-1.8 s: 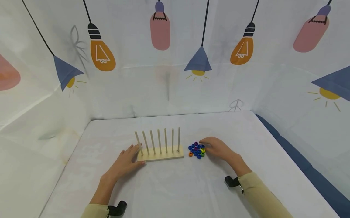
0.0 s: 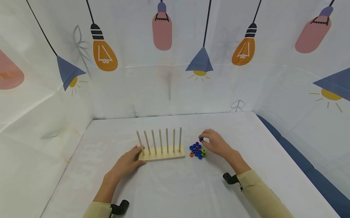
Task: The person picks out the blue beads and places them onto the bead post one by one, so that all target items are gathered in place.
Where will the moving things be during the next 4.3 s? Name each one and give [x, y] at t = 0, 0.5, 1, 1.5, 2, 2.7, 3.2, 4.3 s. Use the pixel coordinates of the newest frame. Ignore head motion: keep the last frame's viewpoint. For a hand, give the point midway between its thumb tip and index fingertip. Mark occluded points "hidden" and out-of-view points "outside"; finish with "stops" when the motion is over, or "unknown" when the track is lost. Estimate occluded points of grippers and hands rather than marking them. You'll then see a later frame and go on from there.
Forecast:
blue bead: [201, 139] [197, 134] [193, 130] [189, 127] [186, 126] [181, 127] [180, 130] [180, 140]
right hand: [201, 142] [197, 136] [193, 132] [189, 129] [185, 128] [180, 129] [180, 132] [179, 144]

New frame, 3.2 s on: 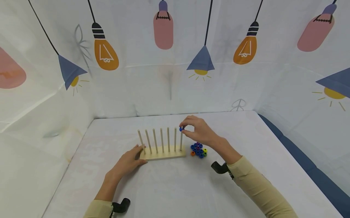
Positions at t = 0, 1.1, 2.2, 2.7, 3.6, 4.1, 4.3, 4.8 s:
blue bead: [182, 129] [181, 139] [181, 147] stops
right hand: [181, 131] [181, 143] [180, 150] [181, 152] [188, 145] [191, 147] stops

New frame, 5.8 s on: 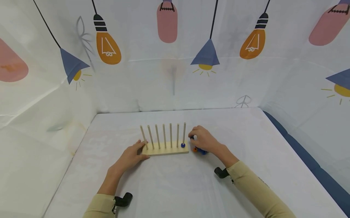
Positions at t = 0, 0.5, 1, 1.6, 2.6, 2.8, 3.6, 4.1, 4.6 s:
blue bead: [192, 137] [190, 131] [190, 125] [187, 121] [184, 127] [184, 130] [183, 143] stops
right hand: [190, 141] [189, 135] [188, 128] [186, 124] [183, 130] [183, 133] [182, 145] [185, 144] [194, 140]

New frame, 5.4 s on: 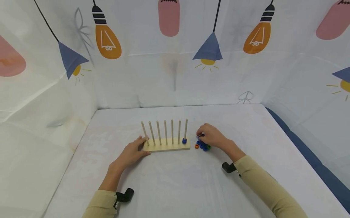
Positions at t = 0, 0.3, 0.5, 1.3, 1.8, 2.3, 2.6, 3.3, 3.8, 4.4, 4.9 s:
blue bead: [199, 138] [199, 137] [198, 134] [196, 123] [192, 117] [187, 117] [186, 121] [185, 131] [184, 138] stops
right hand: [199, 138] [199, 139] [198, 138] [195, 126] [192, 120] [187, 121] [185, 123] [185, 133] [184, 139] [189, 139] [197, 142]

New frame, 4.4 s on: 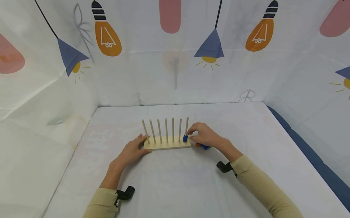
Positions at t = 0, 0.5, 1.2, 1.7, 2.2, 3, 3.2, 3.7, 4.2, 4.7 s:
blue bead: [199, 141] [199, 141] [198, 140] [197, 136] [197, 129] [192, 119] [191, 117] [188, 118] [187, 125] [186, 133]
right hand: [190, 137] [198, 141] [198, 141] [197, 139] [196, 131] [192, 121] [191, 119] [187, 120] [187, 128] [186, 136]

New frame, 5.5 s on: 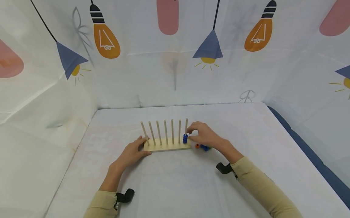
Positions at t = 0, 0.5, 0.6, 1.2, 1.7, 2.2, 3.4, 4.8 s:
blue bead: [202, 146] [202, 145] [202, 145] [202, 145] [201, 144] [200, 139] [189, 117] [185, 127]
right hand: [189, 137] [196, 143] [198, 145] [201, 148] [200, 148] [199, 143] [189, 121] [184, 129]

